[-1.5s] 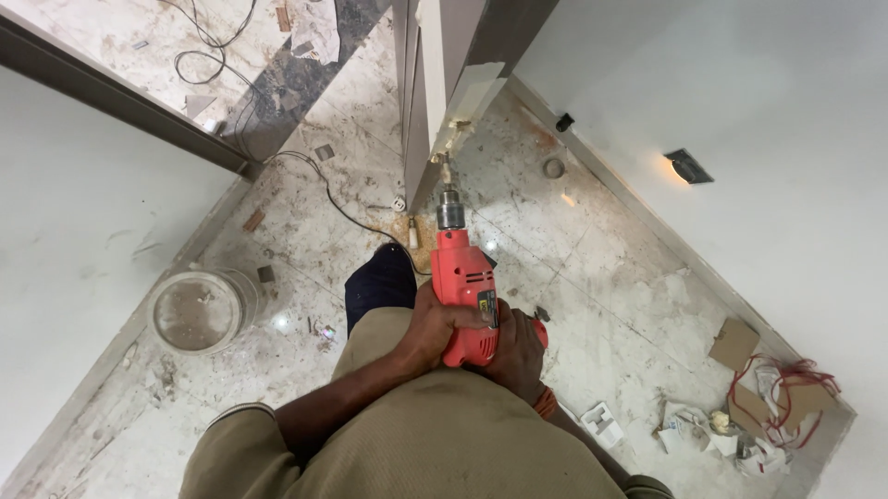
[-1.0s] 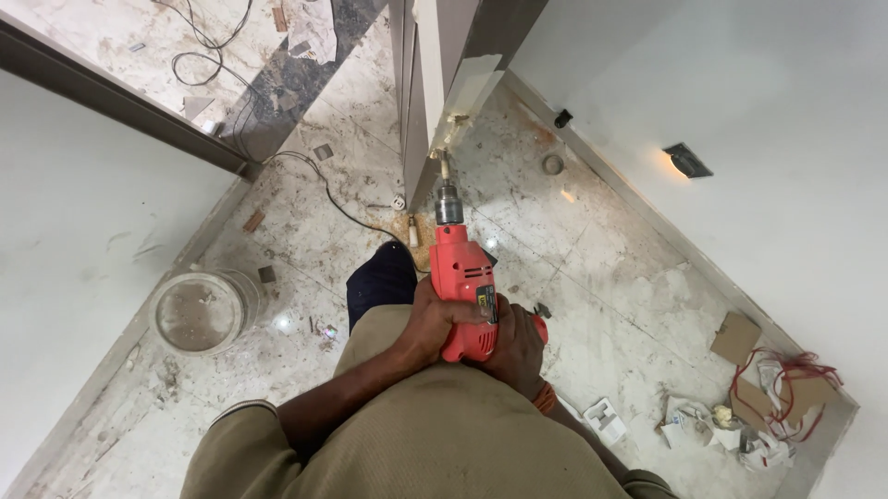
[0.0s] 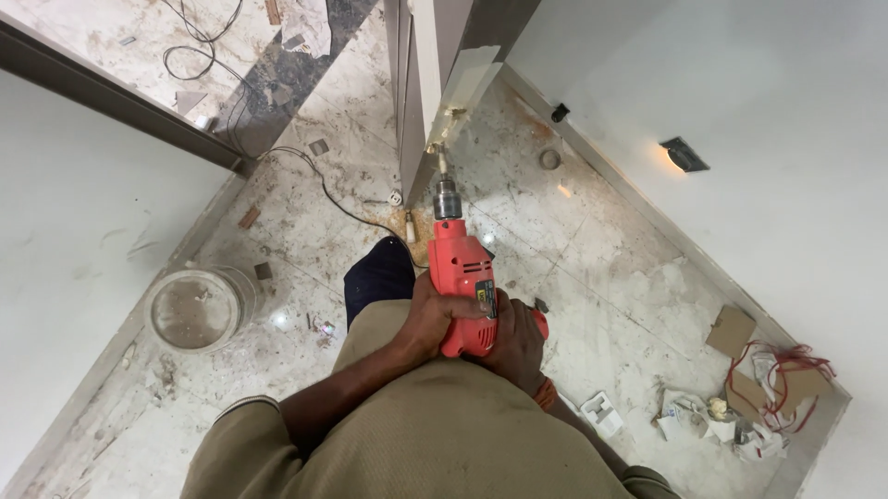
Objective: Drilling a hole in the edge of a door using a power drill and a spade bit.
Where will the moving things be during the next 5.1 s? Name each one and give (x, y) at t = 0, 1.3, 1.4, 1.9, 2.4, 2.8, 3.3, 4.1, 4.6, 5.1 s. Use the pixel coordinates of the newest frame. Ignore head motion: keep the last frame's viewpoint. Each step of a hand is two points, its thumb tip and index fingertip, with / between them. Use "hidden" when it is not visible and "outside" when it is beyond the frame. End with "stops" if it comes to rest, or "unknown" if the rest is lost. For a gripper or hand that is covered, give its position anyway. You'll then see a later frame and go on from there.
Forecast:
red power drill with spade bit: (461, 274) (463, 277) (463, 279) (455, 243) (460, 267) (455, 259) (452, 237) (457, 260) (466, 272) (468, 273)
left hand: (482, 308)/(480, 277) (482, 313)/(480, 287) (481, 311)/(481, 284) (471, 269)/(477, 248) (476, 303)/(477, 283) (477, 281)/(477, 264) (470, 265)/(473, 247) (475, 290)/(478, 269) (486, 299)/(489, 283) (487, 302)/(489, 285)
right hand: (460, 325)/(495, 287) (458, 333)/(497, 294) (459, 330)/(498, 293) (463, 308)/(492, 262) (454, 332)/(496, 288) (462, 325)/(492, 277) (463, 299)/(486, 257) (457, 328)/(490, 279) (460, 332)/(502, 284) (462, 328)/(503, 288)

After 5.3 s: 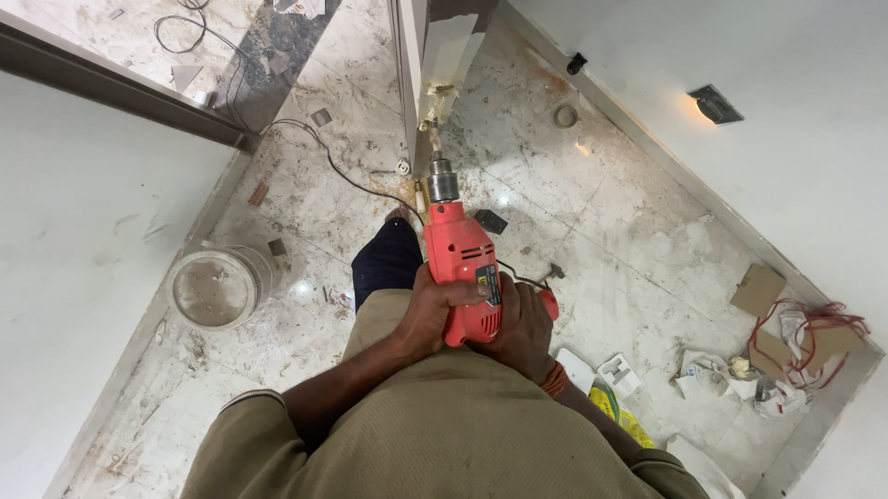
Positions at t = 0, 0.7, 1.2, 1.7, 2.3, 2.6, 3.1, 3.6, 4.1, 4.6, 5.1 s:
red power drill with spade bit: (461, 261) (461, 259) (461, 259) (465, 260) (466, 259) (466, 260) (469, 259) (470, 256) (466, 252) (452, 195) (453, 192)
left hand: (479, 292)/(483, 273) (484, 290)/(486, 266) (485, 283)/(481, 251) (488, 282)/(483, 253) (491, 279)/(486, 253) (490, 278)/(486, 252) (490, 279)/(484, 253) (489, 277)/(483, 251) (485, 272)/(481, 248) (471, 205)/(470, 191) (469, 204)/(468, 186)
right hand: (457, 317)/(500, 273) (457, 321)/(504, 271) (462, 318)/(504, 269) (458, 316)/(502, 270) (460, 318)/(505, 270) (460, 318)/(505, 269) (464, 313)/(507, 271) (467, 319)/(510, 270) (461, 311)/(504, 265) (468, 254)/(490, 210) (470, 254)/(490, 208)

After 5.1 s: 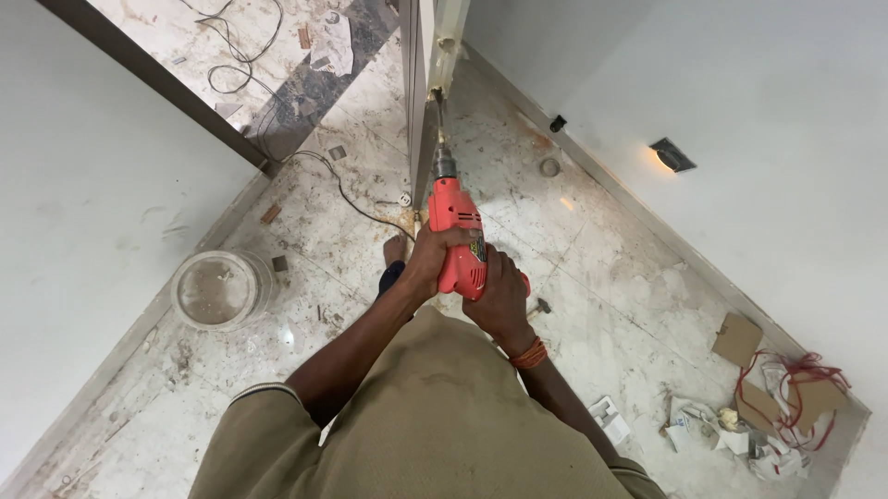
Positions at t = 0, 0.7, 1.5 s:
red power drill with spade bit: (457, 227) (488, 270) (496, 275)
left hand: (471, 235)/(470, 222) (509, 293)/(494, 253) (523, 308)/(502, 257)
right hand: (469, 287)/(488, 245) (483, 322)/(512, 280) (481, 323)/(505, 283)

